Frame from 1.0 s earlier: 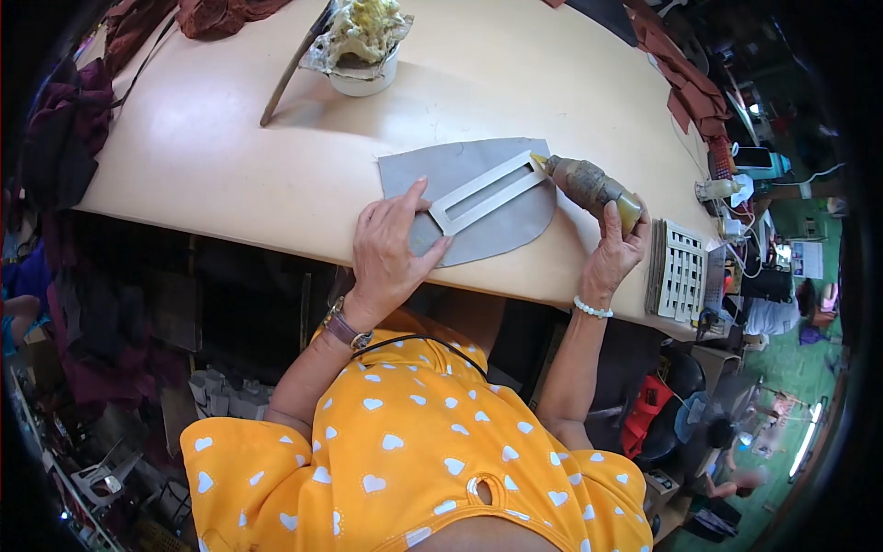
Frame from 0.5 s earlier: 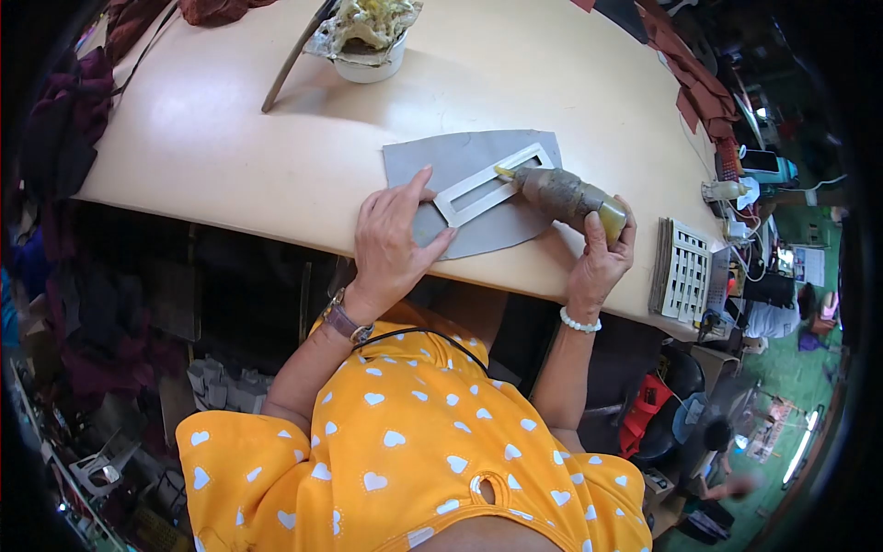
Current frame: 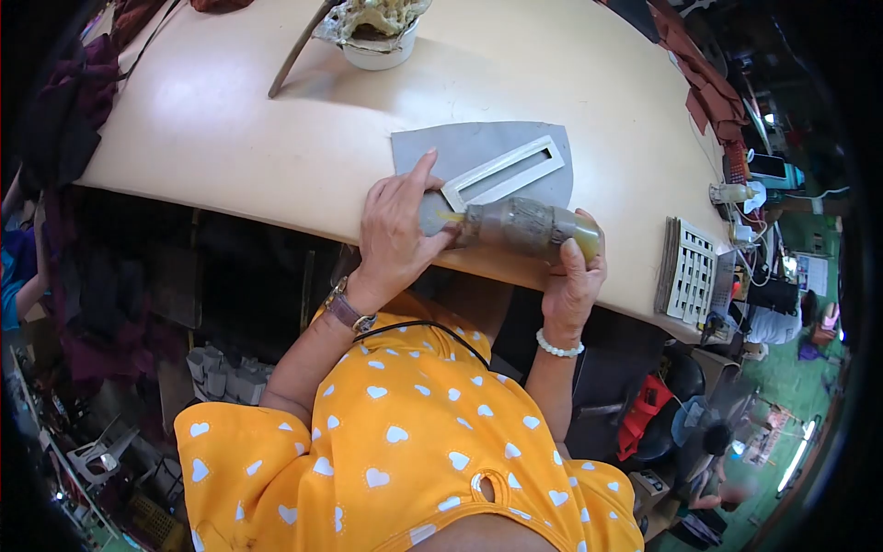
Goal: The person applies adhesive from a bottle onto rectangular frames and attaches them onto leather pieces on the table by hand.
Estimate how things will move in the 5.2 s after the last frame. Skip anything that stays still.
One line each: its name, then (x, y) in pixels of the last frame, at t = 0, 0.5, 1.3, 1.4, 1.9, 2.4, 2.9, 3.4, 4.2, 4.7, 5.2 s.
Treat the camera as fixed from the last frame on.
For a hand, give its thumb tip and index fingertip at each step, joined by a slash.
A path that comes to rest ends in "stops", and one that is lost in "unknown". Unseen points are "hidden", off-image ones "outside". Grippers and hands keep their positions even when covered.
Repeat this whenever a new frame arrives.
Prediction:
glue squeeze bottle with yellow nozzle: (526, 228) (613, 208) (547, 239) (536, 242) (577, 231) (526, 248) (601, 214) (538, 252) (632, 180) stops
pale rectangular slotted frame: (502, 174) (502, 174) (502, 174) (502, 174) (502, 174) (502, 174) (502, 174) (502, 174) (502, 174) (507, 180) (546, 178)
left hand: (450, 223)/(437, 152) (452, 220)/(439, 151) (438, 203)/(441, 156) (434, 199)/(441, 156) (441, 204)/(439, 155) stops
right hand: (562, 240)/(581, 214) (636, 227)/(644, 224) (567, 258)/(598, 236) (556, 263)/(587, 238) (607, 250)/(617, 235) (563, 265)/(580, 242) (629, 239)/(633, 222) (563, 274)/(577, 249) (637, 197)/(654, 192) (576, 169)/(573, 158) (623, 163)/(617, 158)

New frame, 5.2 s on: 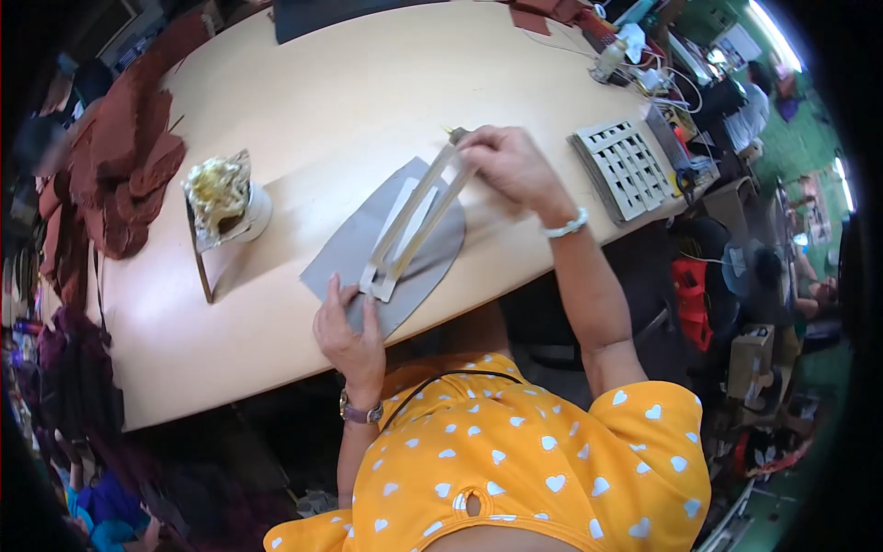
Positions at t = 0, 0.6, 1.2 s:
pale rectangular slotted frame: (421, 218) (633, 157) (614, 161)
right hand: (465, 153)/(461, 151) (665, 134)/(663, 137) (625, 126)/(625, 120)

